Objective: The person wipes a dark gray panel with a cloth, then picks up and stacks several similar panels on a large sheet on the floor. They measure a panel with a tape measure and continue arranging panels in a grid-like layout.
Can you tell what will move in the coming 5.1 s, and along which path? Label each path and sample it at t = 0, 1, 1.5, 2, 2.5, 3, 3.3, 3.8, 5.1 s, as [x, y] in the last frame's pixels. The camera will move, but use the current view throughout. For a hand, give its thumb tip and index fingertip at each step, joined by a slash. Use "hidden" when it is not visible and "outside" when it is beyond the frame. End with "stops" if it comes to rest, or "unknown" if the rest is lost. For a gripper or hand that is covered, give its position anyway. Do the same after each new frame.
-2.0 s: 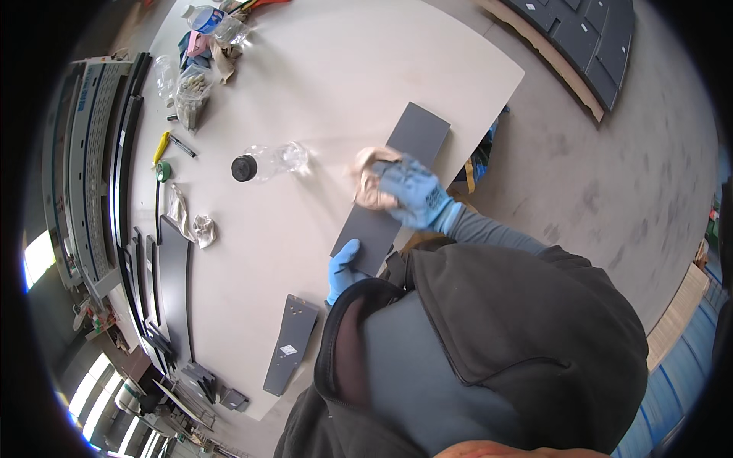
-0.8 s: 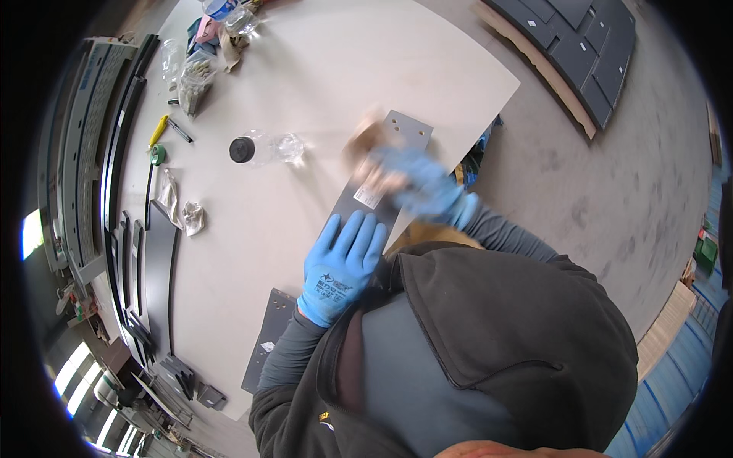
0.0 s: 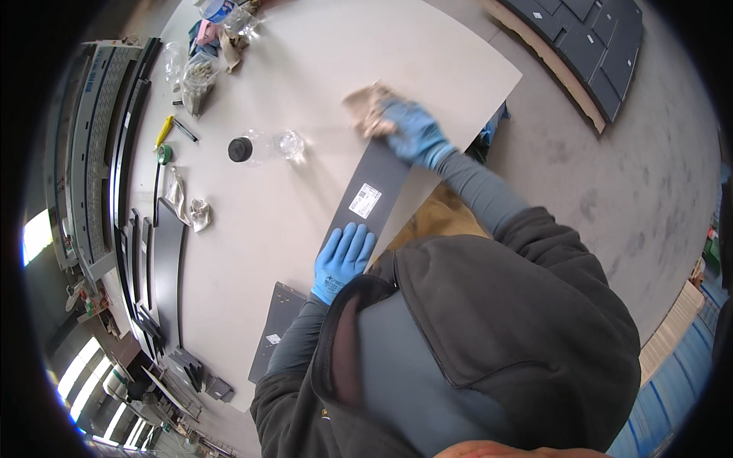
beige wiping cloth: [370, 110] [399, 74] [416, 72] stops
short dark gray panel with three-hole ends: [369, 195] [343, 233] [292, 315] [289, 317] [298, 317] [311, 337] [288, 364] [306, 420] [619, 246]
short dark gray panel with two-hole ends: [283, 314] [283, 314] [283, 314] [283, 314] [282, 321] [297, 355] [269, 373] hidden [650, 183]
long narrow dark gray panel: [263, 355] [263, 355] [263, 355] [263, 355] [268, 360] [272, 375] [242, 393] [210, 399] [720, 265]
left hand: [362, 255]/[370, 236] [355, 291]/[356, 268] [288, 356]/[271, 349] [289, 355]/[289, 354] [294, 339]/[297, 318] [302, 347]/[301, 337] [283, 368]/[277, 358] [314, 395]/[273, 375] [633, 241]/[640, 209]
right hand: [388, 132]/[378, 116] [400, 103]/[398, 73] [299, 249]/[297, 238] [287, 282]/[277, 262] [292, 324]/[275, 308] [306, 341]/[295, 326] [278, 366]/[259, 356] [315, 449]/[264, 444] [677, 261]/[691, 222]

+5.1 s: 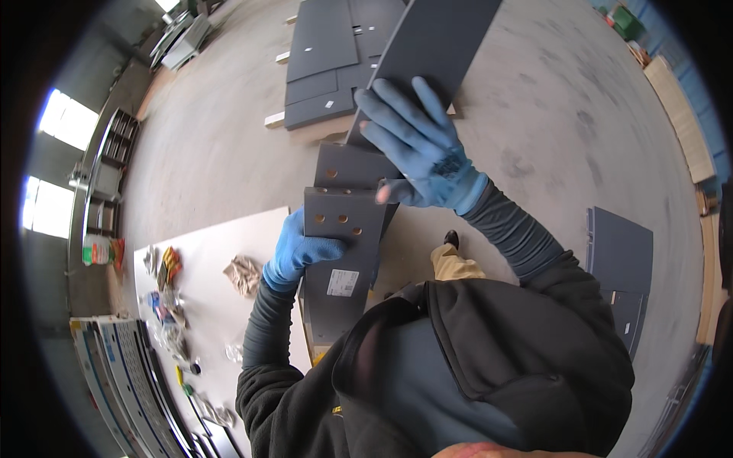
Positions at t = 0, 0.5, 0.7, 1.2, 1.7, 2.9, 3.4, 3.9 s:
short dark gray panel with three-hole ends: [341, 269] [453, 129] [463, 94] [463, 50] [484, 19] outside outside outside
short dark gray panel with two-hole ends: [353, 169] [431, 130] [444, 112] [480, 109] [491, 72] [449, 2] outside outside
long narrow dark gray panel: [421, 69] [515, 55] [521, 38] [526, 43] [529, 16] outside outside outside
left hand: [343, 252]/[341, 214] [458, 113]/[453, 106] [467, 81]/[465, 79] [476, 46]/[481, 52] [484, 11]/[490, 25] outside outside outside
right hand: [375, 198]/[377, 130] [533, 131]/[528, 123] [537, 74]/[524, 73] [534, 53]/[527, 56] [534, 22]/[529, 25] outside outside outside

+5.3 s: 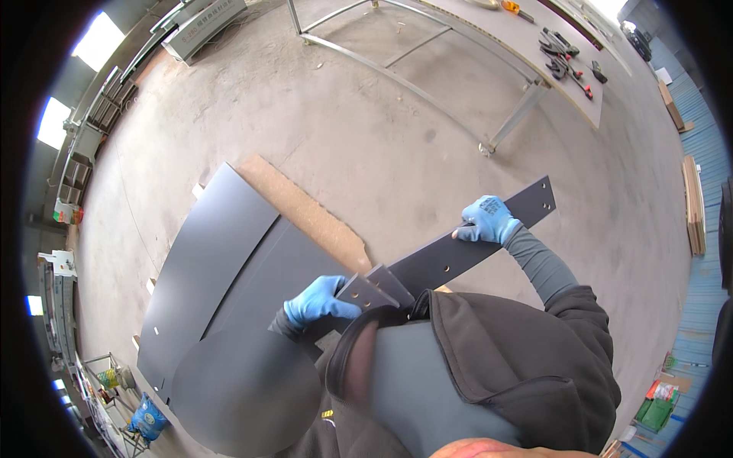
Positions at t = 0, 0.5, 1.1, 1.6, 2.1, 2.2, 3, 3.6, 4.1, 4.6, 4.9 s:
short dark gray panel with three-hole ends: [341, 324] [296, 238] [283, 200] [312, 211] [308, 224] [307, 224] [308, 218] [308, 217] [305, 221] [297, 240] [300, 262]
short dark gray panel with two-hole ends: [389, 287] [309, 196] [277, 195] [305, 214] [295, 223] [292, 222] [293, 207] [292, 206] [286, 213] [274, 247] [318, 254]
long narrow dark gray panel: [442, 259] [394, 166] [300, 172] [304, 200] [306, 204] [304, 203] [295, 210] [295, 211] [308, 195] [278, 208] [265, 210]
left hand: [358, 310]/[360, 295] [281, 220]/[287, 208] [270, 202]/[265, 204] [301, 217]/[292, 222] [299, 228]/[289, 229] [298, 228]/[287, 230] [295, 220]/[289, 222] [294, 218]/[290, 221] [291, 222]/[287, 225] [284, 255]/[281, 254] [288, 286]/[288, 287]
right hand: [453, 238]/[472, 225] [394, 139]/[412, 130] [302, 149]/[319, 144] [305, 182]/[317, 177] [306, 185]/[317, 180] [305, 184]/[316, 179] [305, 183]/[316, 177] [306, 183]/[317, 177] [304, 182]/[315, 176] [278, 195]/[288, 189] [267, 200]/[276, 194]

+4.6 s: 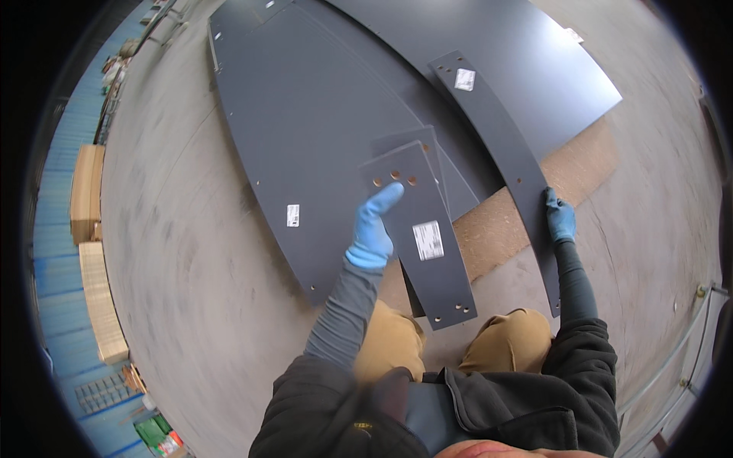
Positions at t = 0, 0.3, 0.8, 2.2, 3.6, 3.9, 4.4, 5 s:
short dark gray panel with three-hole ends: [424, 235] [383, 209] [382, 205] [378, 211] stops
short dark gray panel with two-hole ends: [431, 160] [390, 253] [381, 247] stops
long narrow dark gray panel: [523, 177] [526, 148] stops
left hand: [393, 191]/[403, 178] [341, 168]/[345, 165] [341, 178]/[340, 185] [285, 248]/[295, 247] stops
right hand: [548, 190]/[550, 211] [544, 161]/[550, 181] [496, 155]/[505, 130] [441, 179]/[449, 158] stops

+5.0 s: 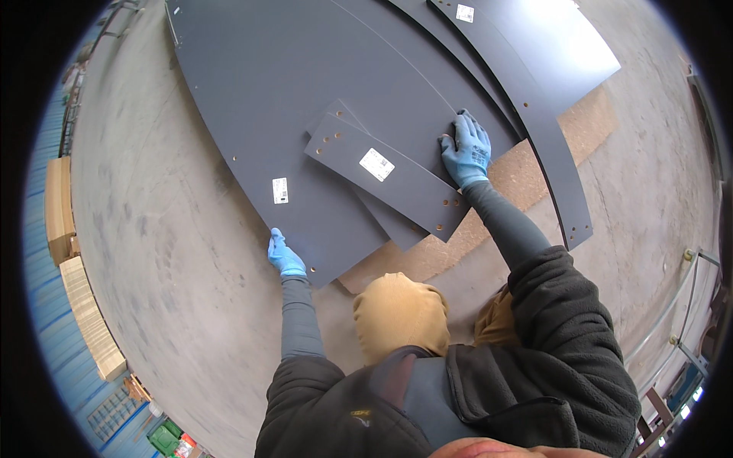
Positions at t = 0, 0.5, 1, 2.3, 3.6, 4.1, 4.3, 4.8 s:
long narrow dark gray panel: [535, 103] [535, 103] [510, 103] [481, 112] stops
left hand: [272, 228]/[278, 224] [269, 229]/[276, 224] [266, 228]/[273, 225] [266, 227]/[274, 224] [358, 169]/[325, 153] [473, 135]/[442, 106] unknown
right hand: [445, 137]/[457, 118] [571, 182]/[587, 178] [561, 205]/[559, 225] [550, 205]/[550, 225] stops

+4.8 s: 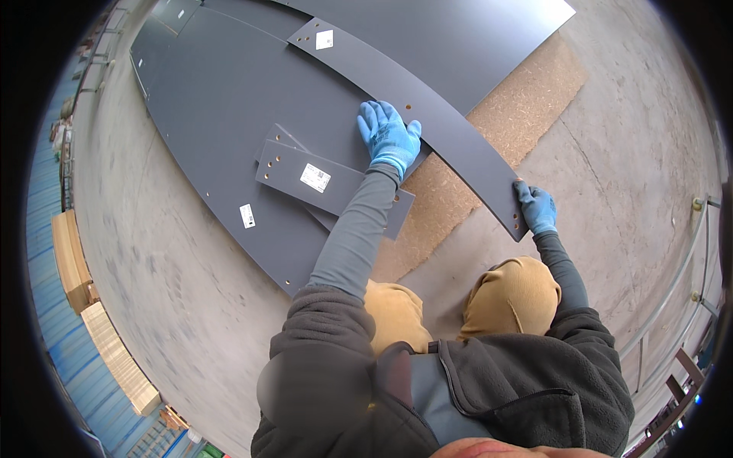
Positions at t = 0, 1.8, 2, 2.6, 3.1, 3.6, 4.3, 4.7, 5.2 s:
short dark gray panel with three-hole ends: [328, 185] [328, 185] [328, 185] [328, 185] [328, 185] [328, 185] [329, 184] [364, 90] [386, 127]
short dark gray panel with two-hole ends: [321, 215] [321, 215] [321, 215] [321, 215] [321, 215] [321, 215] [321, 215] [298, 197] [314, 160]
long narrow dark gray panel: [417, 102] [401, 90] [378, 72] [350, 56] [327, 43] stops
left hand: [414, 123]/[379, 101] [418, 122]/[382, 97] [420, 125]/[382, 98] [280, 192]/[251, 192] [289, 215]/[263, 221] [288, 214]/[264, 219] [314, 207]/[291, 203] [330, 194]/[284, 200] [349, 183]/[290, 183]
right hand: [517, 182]/[523, 203] [505, 168]/[511, 191] [484, 143]/[494, 161] [471, 138]/[472, 150] [448, 116]/[451, 134] [440, 139]/[459, 156] [392, 193]/[397, 196] [430, 135]/[430, 145] [460, 192]/[460, 200]

